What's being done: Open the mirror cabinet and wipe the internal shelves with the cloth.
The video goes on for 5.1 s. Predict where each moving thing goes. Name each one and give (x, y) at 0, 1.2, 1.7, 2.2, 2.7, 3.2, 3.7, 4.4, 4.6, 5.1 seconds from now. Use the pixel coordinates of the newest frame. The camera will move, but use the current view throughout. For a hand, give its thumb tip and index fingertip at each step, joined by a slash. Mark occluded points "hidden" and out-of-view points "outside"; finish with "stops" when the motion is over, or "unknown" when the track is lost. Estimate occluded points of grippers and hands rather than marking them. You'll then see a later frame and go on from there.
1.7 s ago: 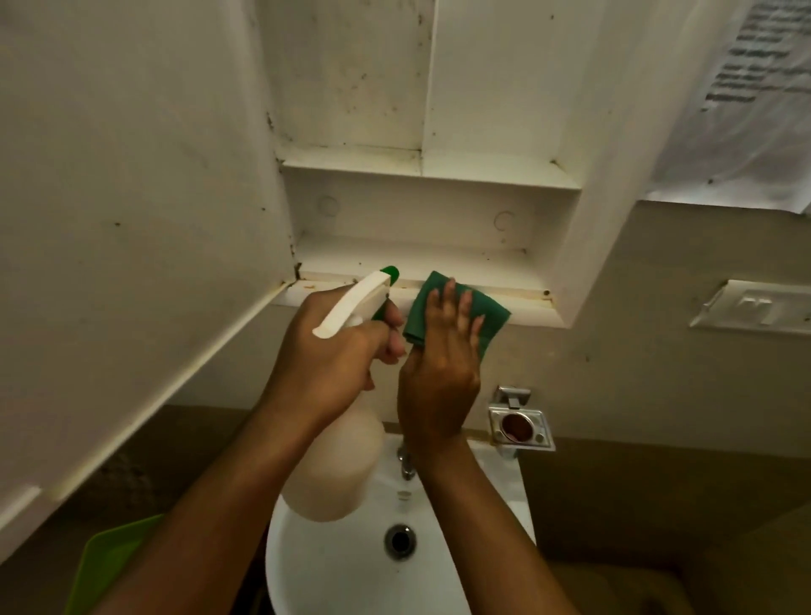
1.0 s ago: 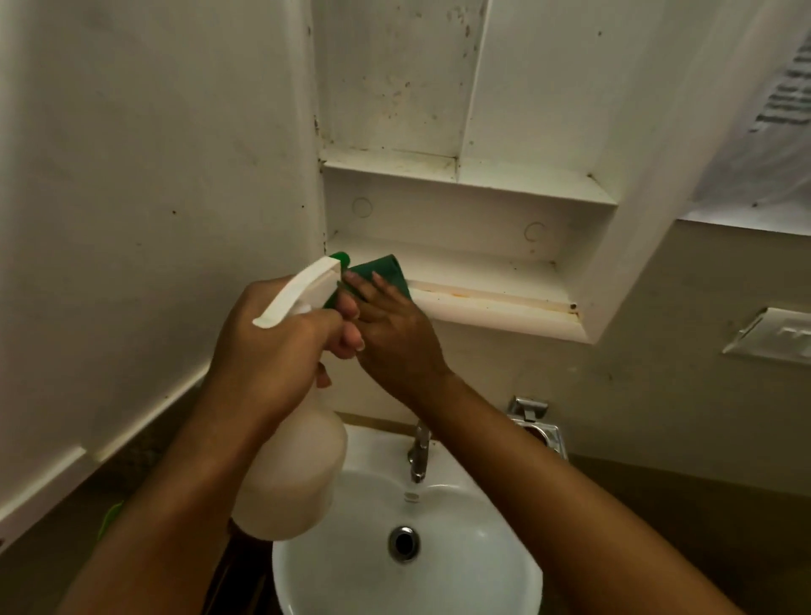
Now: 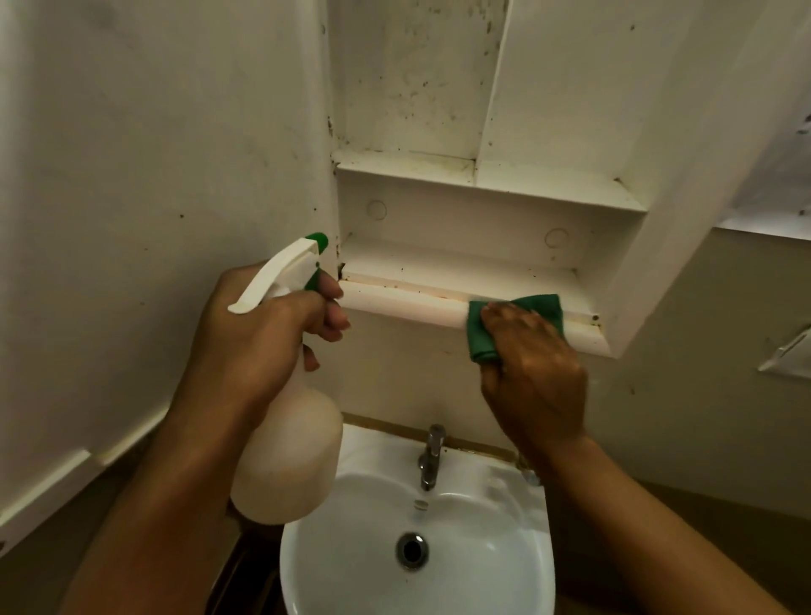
translucent spray bottle with white and green trigger: (289, 416) (360, 428) (318, 365) (311, 332) (356, 316) (251, 229) (279, 239) (305, 231) (273, 240) (251, 236)
folded green cloth: (513, 325) (547, 342) (591, 253) (602, 123) (657, 50) (425, 148) (425, 141) (424, 131) (423, 148) (434, 138)
left hand: (316, 306)/(340, 290) (389, 318)/(419, 298) (355, 212)/(379, 206) (357, 189)/(358, 214) (405, 185)/(421, 189) (259, 26)/(307, 13) (295, 64)/(332, 48) (330, 59)/(369, 48) (311, 57)/(350, 44) (272, 51)/(313, 39)
right hand: (489, 341)/(495, 309) (547, 376)/(516, 355) (585, 239)/(570, 241) (612, 116)/(577, 80) (651, 28)/outside (394, 175)/(395, 161) (340, 145)/(346, 166) (405, 165)/(397, 140) (397, 182)/(393, 159) (348, 150)/(345, 157)

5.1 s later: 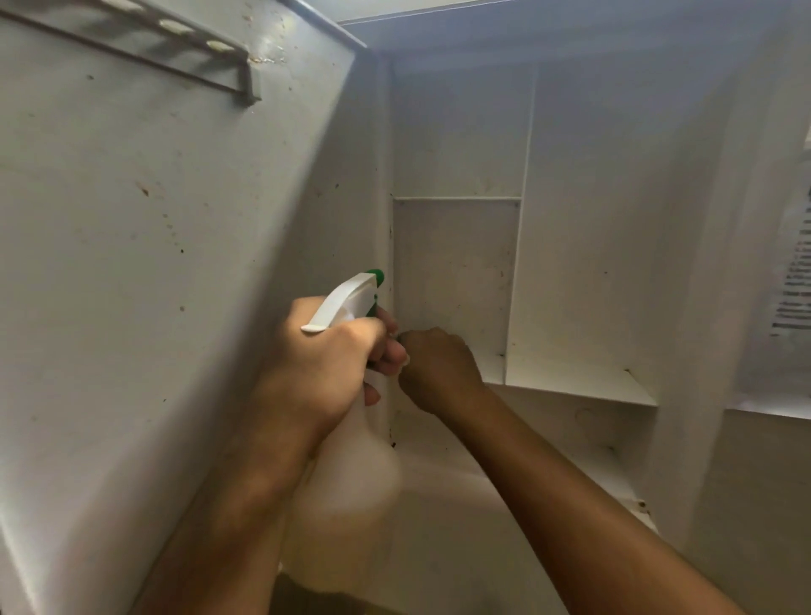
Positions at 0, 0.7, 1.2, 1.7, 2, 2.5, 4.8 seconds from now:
translucent spray bottle with white and green trigger: (347, 457) (354, 458) (394, 377) (406, 388) (427, 373) (375, 390) (407, 406)
folded green cloth: (469, 352) (485, 348) (589, 235) (583, 222) (600, 234) (480, 220) (472, 250)
left hand: (370, 338)/(394, 329) (373, 337)/(398, 329) (403, 265)/(429, 251) (421, 276)/(428, 274) (453, 274)/(461, 268) (393, 268)/(402, 257) (421, 296)/(437, 284)
right hand: (403, 357)/(400, 360) (494, 337)/(467, 338) (609, 222)/(598, 201) (602, 209)/(591, 189) (622, 221)/(610, 204) (486, 233)/(491, 220) (437, 295)/(455, 238)

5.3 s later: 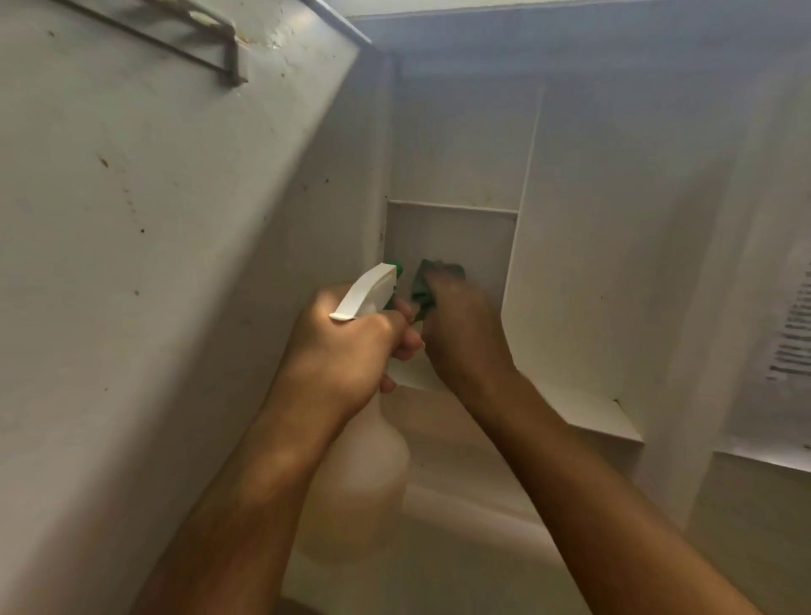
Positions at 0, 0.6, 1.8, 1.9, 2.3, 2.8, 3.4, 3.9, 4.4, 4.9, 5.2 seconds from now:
translucent spray bottle with white and green trigger: (357, 437) (338, 478) (341, 468) (323, 471) (316, 466) (332, 475) (324, 463) (314, 470) (318, 472) (295, 488) (301, 484)
folded green cloth: (436, 281) (626, 316) (484, 252) (430, 248) (420, 268) (412, 356) (455, 335) (394, 291) (405, 359) (437, 310) (464, 378)
left hand: (391, 320)/(410, 313) (374, 366)/(394, 358) (385, 356)/(406, 352) (379, 358)/(394, 354) (356, 356)/(378, 348) (369, 366)/(394, 357) (359, 363)/(382, 350) (353, 356)/(376, 348) (355, 362)/(378, 351) (346, 361)/(366, 356) (348, 367)/(370, 362)
right hand: (438, 298)/(425, 278) (657, 313)/(655, 285) (484, 253)/(488, 212) (443, 261)/(441, 224) (414, 303)/(401, 291) (401, 354)/(395, 350) (430, 354)/(431, 343) (411, 306)/(386, 286) (408, 362)/(412, 358) (442, 295)/(444, 287) (449, 357)/(455, 352)

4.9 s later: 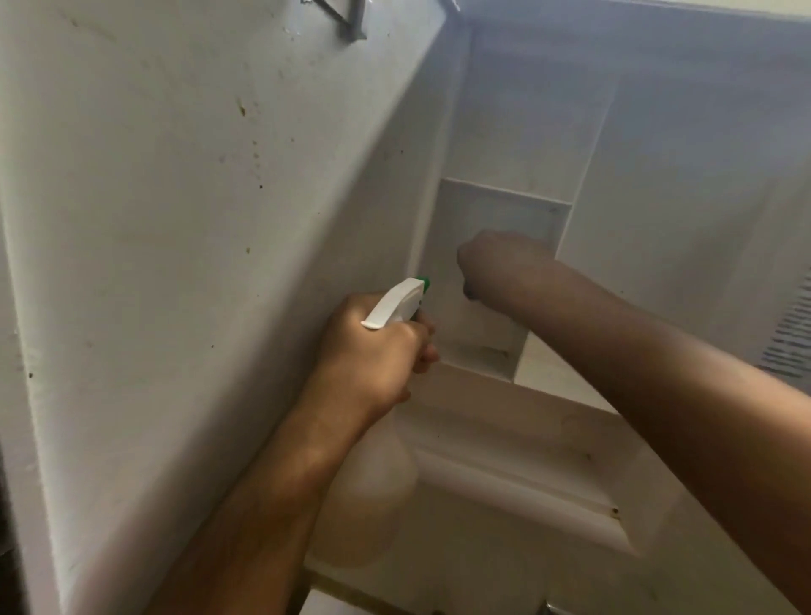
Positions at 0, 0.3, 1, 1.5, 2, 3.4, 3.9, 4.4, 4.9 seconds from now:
translucent spray bottle with white and green trigger: (367, 450) (373, 447) (368, 447) (376, 452) (426, 424) (403, 461) (397, 408) (386, 383) (386, 382)
folded green cloth: (471, 290) (487, 357) (490, 335) (485, 371) (538, 289) (532, 292) (500, 260) (457, 203) (444, 232)
left hand: (414, 334)/(436, 331) (416, 340)/(439, 336) (407, 335)/(431, 328) (415, 330)/(438, 321) (488, 292)/(478, 289) (445, 337)/(462, 345) (450, 279)/(464, 293) (424, 262)/(450, 273) (419, 263)/(447, 275)
right hand: (480, 277)/(479, 269) (474, 336)/(477, 332) (481, 325)/(484, 319) (472, 355)/(484, 351) (561, 292)/(544, 270) (541, 301)/(545, 270) (498, 273)/(505, 249) (466, 216)/(465, 198) (451, 244)/(443, 196)

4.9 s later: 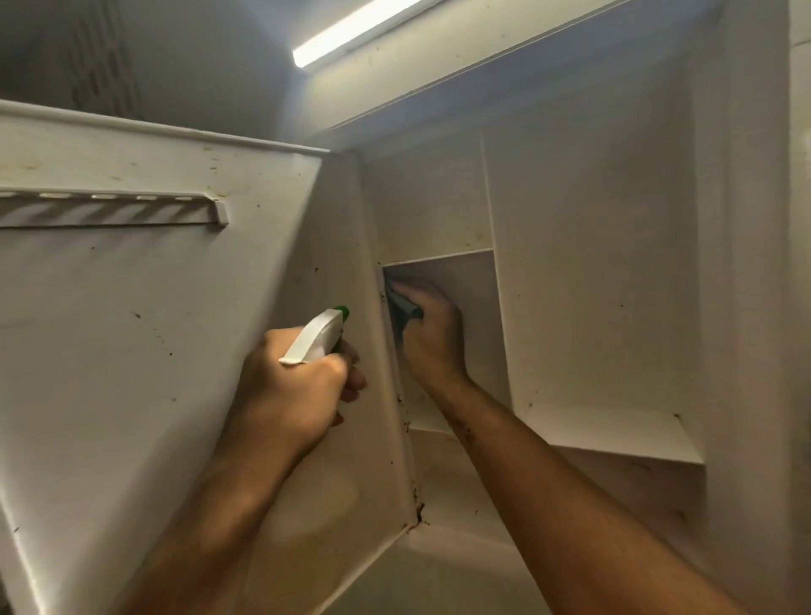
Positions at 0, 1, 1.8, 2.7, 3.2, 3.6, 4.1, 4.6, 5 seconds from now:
translucent spray bottle with white and green trigger: (310, 479) (309, 487) (297, 509) (317, 527) (336, 522) (335, 537) (387, 508) (415, 490) (408, 560)
folded green cloth: (403, 309) (402, 316) (408, 353) (420, 396) (435, 416) (467, 382) (612, 222) (587, 251) (532, 273)
left hand: (332, 361)/(357, 364) (339, 366)/(361, 371) (333, 379)/(356, 387) (349, 392)/(367, 396) (360, 406)/(377, 388) (354, 416)/(367, 407) (396, 399)/(413, 383) (425, 381)/(440, 371) (432, 446)/(439, 427)
right hand: (413, 317)/(390, 279) (411, 314)/(397, 300) (412, 358)/(400, 332) (418, 409)/(418, 397) (428, 417)/(420, 419) (467, 358)/(434, 371) (616, 184)/(570, 191) (576, 212)/(562, 217) (538, 239)/(513, 251)

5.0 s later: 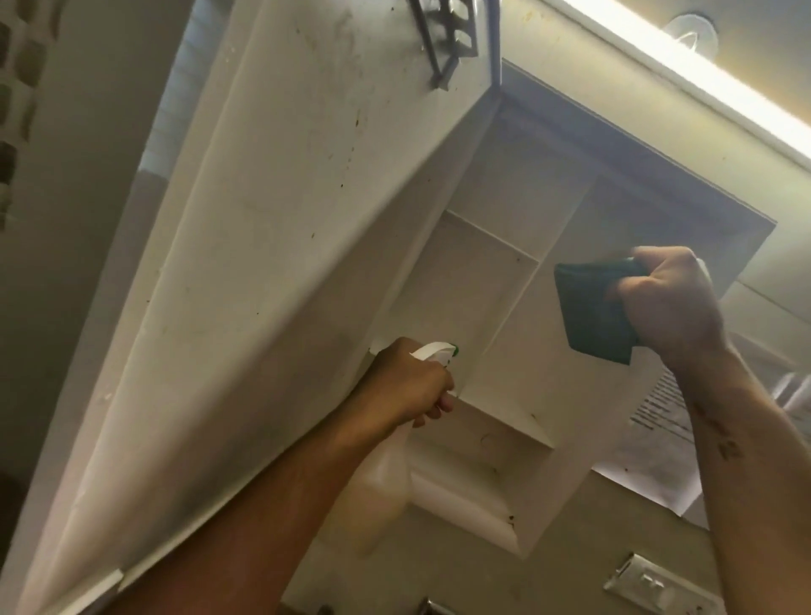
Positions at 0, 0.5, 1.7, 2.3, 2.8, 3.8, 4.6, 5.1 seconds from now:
translucent spray bottle with white and green trigger: (383, 463) (377, 441) (365, 449) (385, 431) (382, 423) (368, 479) (376, 461) (396, 383)
folded green cloth: (598, 308) (502, 262) (448, 370) (465, 330) (451, 363) (494, 375) (474, 374) hidden
left hand: (439, 383)/(455, 371) (427, 349)/(442, 337) (418, 350)/(436, 349) (434, 338)/(450, 346) (430, 330)/(448, 335) (427, 388)/(448, 391) (440, 371)/(448, 374) (448, 289)/(454, 284)
right hand: (616, 290)/(600, 288) (493, 290)/(487, 289) (441, 369)/(478, 371) (478, 319)/(487, 316) (452, 362)/(469, 357) (515, 356)/(500, 346) (497, 363)/(482, 348) unknown

